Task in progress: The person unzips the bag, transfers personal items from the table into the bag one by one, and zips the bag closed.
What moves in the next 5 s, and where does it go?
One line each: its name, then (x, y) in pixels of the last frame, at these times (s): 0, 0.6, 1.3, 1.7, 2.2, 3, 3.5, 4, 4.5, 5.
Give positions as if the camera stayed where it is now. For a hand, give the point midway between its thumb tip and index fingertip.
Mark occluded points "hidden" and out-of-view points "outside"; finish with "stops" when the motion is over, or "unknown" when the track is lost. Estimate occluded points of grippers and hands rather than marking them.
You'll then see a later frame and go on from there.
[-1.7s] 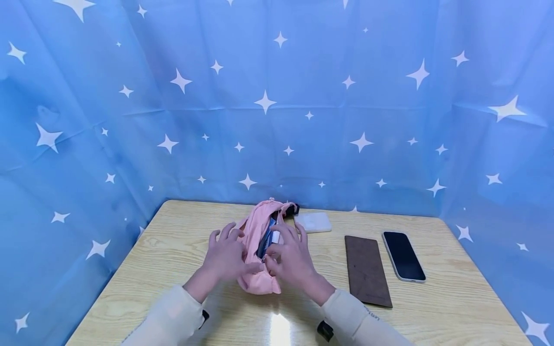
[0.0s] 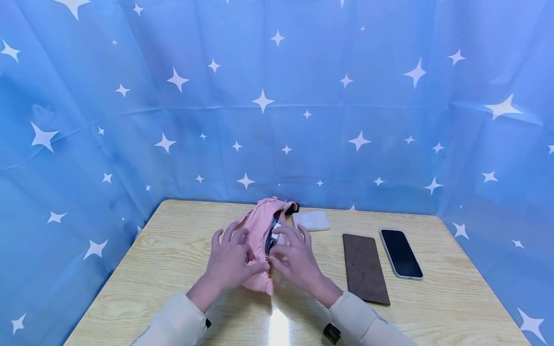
left hand: (266, 266) (267, 267) (265, 269) (262, 270) (277, 252) (282, 247) (282, 248) (280, 248) (278, 248) (273, 251)
right hand: (277, 257) (281, 257) (287, 246) (293, 237) (293, 237) (296, 241) (297, 240) (297, 238) (302, 233) (309, 223)

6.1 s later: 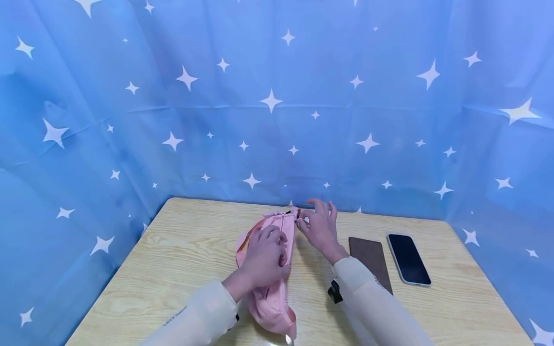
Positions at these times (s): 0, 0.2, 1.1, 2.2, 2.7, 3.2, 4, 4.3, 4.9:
left hand: (288, 269) (291, 265) (285, 222) (284, 224) (285, 224) (286, 224) (284, 218) (280, 215) (279, 213)
right hand: (307, 221) (307, 223) (304, 216) (291, 221) (296, 224) (297, 226) (295, 231) (295, 238) (296, 252)

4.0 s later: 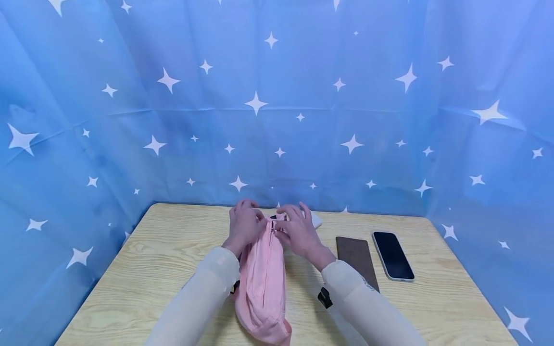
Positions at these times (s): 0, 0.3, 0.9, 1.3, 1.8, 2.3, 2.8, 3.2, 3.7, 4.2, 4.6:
pink waist bag: (263, 278) (264, 275) (264, 270) (264, 268) (264, 266) (264, 263) (264, 263) (263, 263) (262, 264) (270, 257) (272, 261)
left hand: (271, 220) (268, 217) (266, 215) (266, 214) (265, 214) (263, 212) (262, 211) (263, 212) (262, 213) (265, 225) (264, 245)
right hand: (283, 233) (283, 240) (284, 254) (285, 267) (289, 278) (293, 287) (292, 284) (288, 254) (284, 254) (285, 238) (287, 245)

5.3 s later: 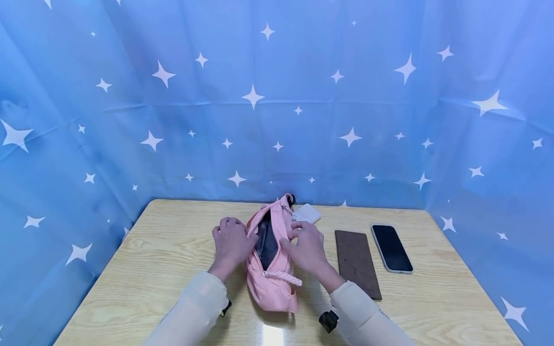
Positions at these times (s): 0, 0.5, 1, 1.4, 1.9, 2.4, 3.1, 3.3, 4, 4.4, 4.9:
long brown wallet: (357, 263) (357, 263) (357, 263) (357, 263) (356, 263) (351, 263) (346, 263) (345, 263) (331, 258) (328, 241) (321, 224)
left hand: (258, 237) (254, 220) (255, 223) (257, 227) (256, 226) (254, 222) (255, 226) (255, 227) (257, 229) (260, 230) (263, 229)
right hand: (291, 243) (300, 248) (301, 251) (320, 247) (363, 254) (360, 253) (357, 265) (356, 266) (348, 249) (349, 232) (344, 217)

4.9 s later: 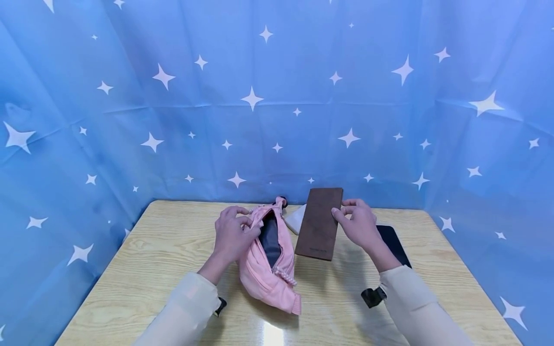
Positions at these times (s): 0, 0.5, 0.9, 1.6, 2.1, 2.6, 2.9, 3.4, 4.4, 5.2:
pink waist bag: (267, 258) (268, 258) (268, 259) (268, 260) (267, 259) (267, 260) (267, 259) (268, 261) (260, 261) (255, 260)
long brown wallet: (319, 224) (300, 217) (285, 224) (282, 228) (281, 229) (281, 223) (278, 225) (276, 238) (269, 244) (263, 240)
right hand: (342, 217) (323, 211) (306, 218) (299, 223) (299, 226) (298, 221) (291, 231) (289, 243) (277, 237) (275, 239)

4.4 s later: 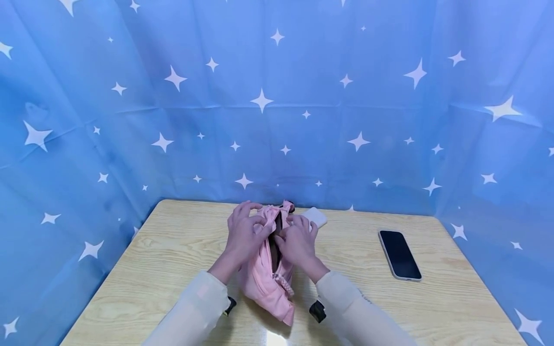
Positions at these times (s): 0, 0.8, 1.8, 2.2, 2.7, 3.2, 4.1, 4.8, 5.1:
black-screen smartphone: (400, 255) (400, 255) (400, 255) (400, 255) (400, 255) (400, 255) (387, 247) (360, 241) (342, 236)
left hand: (276, 227) (266, 227) stops
right hand: (284, 240) (282, 242) (359, 233) (391, 241) (407, 257) (406, 263) (401, 245) (369, 239) (352, 233)

